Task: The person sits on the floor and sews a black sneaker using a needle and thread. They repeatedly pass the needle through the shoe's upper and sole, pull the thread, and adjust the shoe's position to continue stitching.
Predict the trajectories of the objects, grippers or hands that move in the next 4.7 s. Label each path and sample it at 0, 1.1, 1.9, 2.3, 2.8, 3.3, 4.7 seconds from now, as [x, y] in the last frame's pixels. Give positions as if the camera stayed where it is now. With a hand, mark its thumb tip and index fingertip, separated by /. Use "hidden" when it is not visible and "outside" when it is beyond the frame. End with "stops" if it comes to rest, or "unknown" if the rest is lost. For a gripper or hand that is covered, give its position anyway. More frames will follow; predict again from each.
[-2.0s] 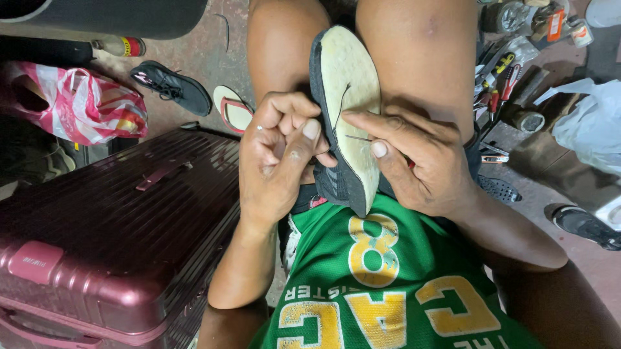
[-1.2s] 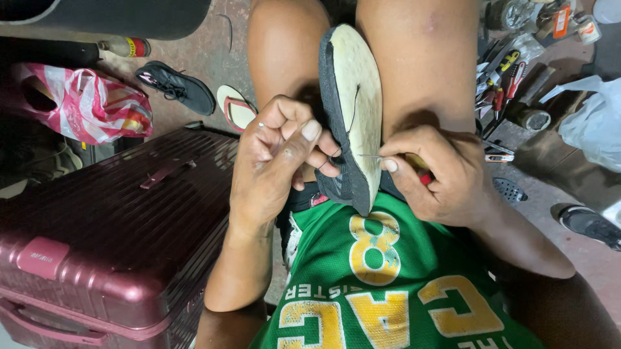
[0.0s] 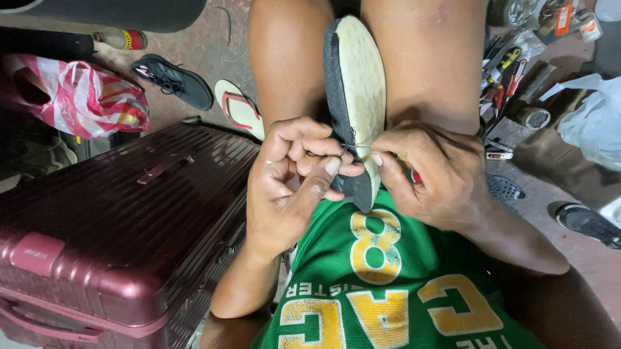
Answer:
sewing awl with yellow and red handle: [393, 157] [376, 151] [368, 139] [398, 143] [396, 144] hidden hidden
black sewing thread: [349, 147] [351, 148] [329, 143] [344, 138] [341, 144] [345, 145] [408, 112]
left hand: [332, 165]/[322, 130] [334, 157]/[330, 144] [329, 141]/[317, 124] [350, 145]/[333, 123] [349, 152]/[325, 125] [352, 149]/[337, 112] [307, 156]/[303, 125]
right hand: [378, 150]/[385, 141] [371, 155]/[360, 115] [374, 142]/[363, 100] [374, 148]/[368, 100] [374, 148]/[368, 102] [365, 142]/[371, 127] [387, 139]/[383, 133]

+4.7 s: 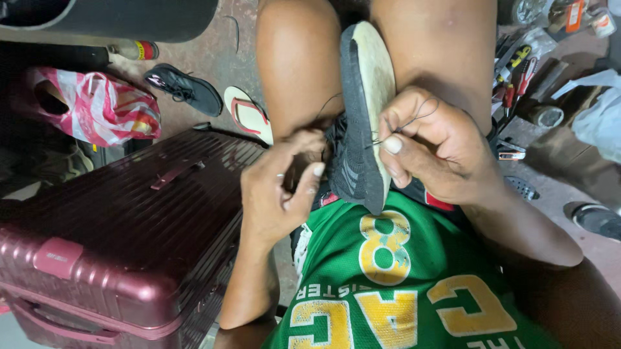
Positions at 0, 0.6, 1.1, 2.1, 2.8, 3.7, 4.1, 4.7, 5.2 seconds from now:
black sneaker with cream sole: [361, 121] [396, 115] [403, 100] [390, 100] [365, 111] [374, 102] [377, 107] [374, 114] [372, 115]
sewing awl with yellow and red handle: hidden hidden [444, 154] hidden hidden hidden [455, 136] [418, 120] [426, 132]
black sewing thread: [412, 116] [499, 97] [477, 100] hidden hidden hidden [438, 63] [421, 95] [421, 95]
left hand: [315, 161]/[309, 131] [309, 141]/[311, 109] [313, 177]/[307, 156] [303, 170]/[308, 162] [287, 206]/[283, 223] [340, 171]/[340, 143] [350, 165]/[360, 154] [357, 165]/[356, 162] [358, 163]/[359, 156]
right hand: [392, 143]/[389, 137] [491, 125]/[489, 110] [500, 93]/[497, 92] [478, 91]/[477, 94] [424, 92]/[439, 97] [451, 75]/[448, 73] [435, 83]/[438, 84] [425, 113]/[417, 70] [434, 130]/[424, 67]

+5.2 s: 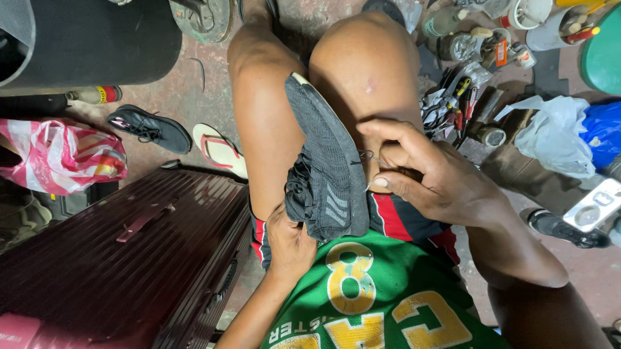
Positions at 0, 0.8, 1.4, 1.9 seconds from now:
sewing awl with yellow and red handle: [373, 184] [351, 168] [408, 148] [344, 164]
black sewing thread: [365, 155] [362, 153] [360, 152] [348, 151]
right hand: [379, 182]/[365, 128] [357, 164]/[368, 159] [391, 142]/[406, 135] [346, 167]/[363, 147]

